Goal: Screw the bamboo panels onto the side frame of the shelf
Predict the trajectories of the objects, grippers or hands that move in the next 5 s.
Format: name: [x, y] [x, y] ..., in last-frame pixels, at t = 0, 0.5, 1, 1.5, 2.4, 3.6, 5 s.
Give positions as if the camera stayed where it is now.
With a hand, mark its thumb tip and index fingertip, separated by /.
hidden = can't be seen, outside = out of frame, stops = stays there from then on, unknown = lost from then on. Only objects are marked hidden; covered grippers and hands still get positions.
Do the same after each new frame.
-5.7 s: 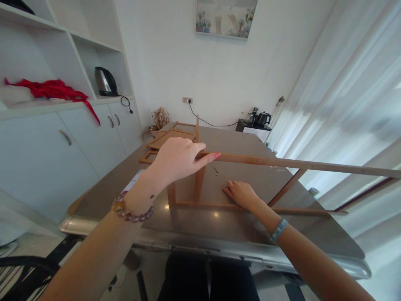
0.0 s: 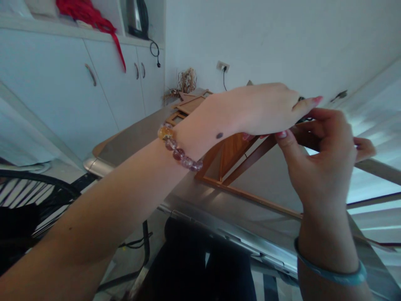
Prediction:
bamboo side frame: [376, 170] outside outside outside outside outside outside
bamboo shelf panel: [234, 150] [250, 140] [277, 87] [286, 79] [278, 80] [281, 77] [280, 85]
left hand: [323, 104]/[278, 131] [318, 103]/[267, 132] [295, 117]/[263, 128] [313, 104]/[272, 132] [306, 95]/[285, 107] [304, 140]/[283, 109] [294, 136]/[283, 110]
right hand: [277, 131]/[300, 114] [279, 128]/[285, 129] [283, 127]/[281, 132] [281, 128]/[276, 126] [281, 127]/[277, 123] [281, 133]/[277, 121] unknown

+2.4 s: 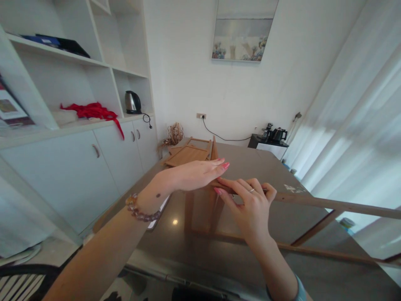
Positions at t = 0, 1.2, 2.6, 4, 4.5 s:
bamboo side frame: [313, 206] [309, 204] [315, 204] [334, 218] [330, 211]
bamboo shelf panel: [214, 156] [213, 156] [215, 159] [219, 165] [216, 158]
left hand: [225, 169]/[229, 165] [228, 199]/[226, 168] [226, 194]/[226, 168] stops

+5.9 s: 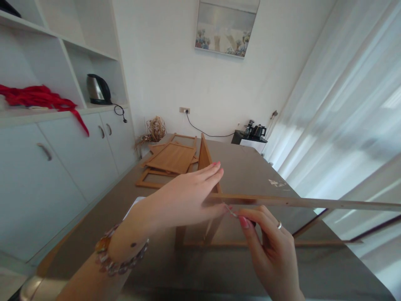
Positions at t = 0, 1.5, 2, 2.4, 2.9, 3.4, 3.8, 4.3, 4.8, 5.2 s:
bamboo side frame: [310, 205] [303, 205] [305, 206] [303, 207] [302, 208] [301, 210] [302, 212] stops
silver hex key: [232, 212] [226, 211] [226, 211] [226, 210] [223, 211] [224, 213] [237, 215] [237, 198] [206, 209] [207, 214]
left hand: [228, 209]/[223, 171] [222, 203]/[222, 171] [224, 204]/[223, 174] [223, 205]/[223, 175] [219, 209]/[224, 174] [222, 214]/[224, 173] [222, 213]/[223, 175] [220, 213]/[223, 176] [215, 219]/[225, 176] [220, 229]/[225, 176]
right hand: [242, 220]/[236, 220] [237, 222]/[230, 216] [235, 218]/[231, 218] [227, 224]/[223, 220] [221, 220]/[217, 232] [229, 216]/[235, 229] [230, 214]/[233, 221] [231, 209]/[229, 199] [217, 217]/[208, 209] [223, 220]/[209, 212]

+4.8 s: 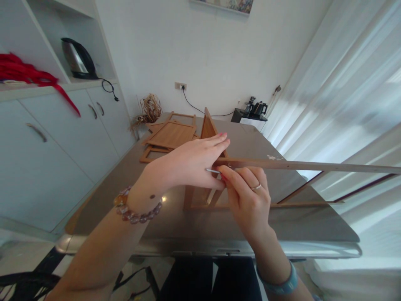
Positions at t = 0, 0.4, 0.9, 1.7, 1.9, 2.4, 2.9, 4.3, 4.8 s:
silver hex key: [214, 171] [215, 176] [213, 168] [216, 173] [217, 173] [215, 182] [227, 171] [229, 181] [223, 183]
left hand: [222, 181]/[231, 144] [227, 189]/[231, 144] [225, 181]/[232, 143] [223, 199]/[233, 140] [224, 198]/[232, 141] [229, 156]/[233, 143] [229, 157]/[232, 142] [227, 153]/[233, 143] [227, 153]/[232, 143]
right hand: [226, 178]/[217, 171] [231, 180]/[217, 174] [224, 177]/[217, 172] [231, 178]/[222, 176] [231, 178]/[223, 176] [225, 183]/[219, 181] [227, 184]/[223, 176] [246, 187]/[225, 179] [241, 185]/[225, 180]

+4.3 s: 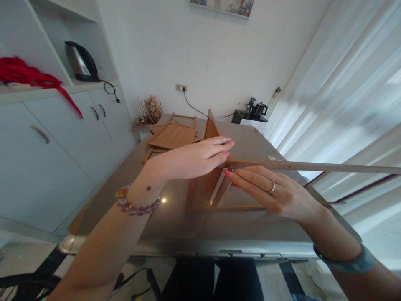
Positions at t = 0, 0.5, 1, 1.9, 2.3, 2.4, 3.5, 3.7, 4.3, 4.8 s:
silver hex key: [231, 181] [226, 184] [221, 168] [236, 171] [225, 182] [227, 175] [229, 179] [233, 176] [219, 165] [242, 171]
left hand: [229, 154]/[235, 144] [229, 153]/[234, 144] [231, 144]/[236, 142] [233, 152]/[235, 144] [237, 147]/[239, 148] [238, 150]/[239, 149] [231, 155]/[236, 146] [231, 155]/[236, 146] [231, 139]/[240, 145] [233, 144]/[237, 147]
right hand: [249, 187]/[228, 179] [243, 185]/[228, 180] [230, 175]/[227, 176] [234, 174]/[242, 182] [227, 174]/[225, 192] [230, 174]/[228, 186] [233, 188]/[229, 174] [235, 189]/[229, 178] [226, 175]/[222, 171] [228, 175]/[246, 172]

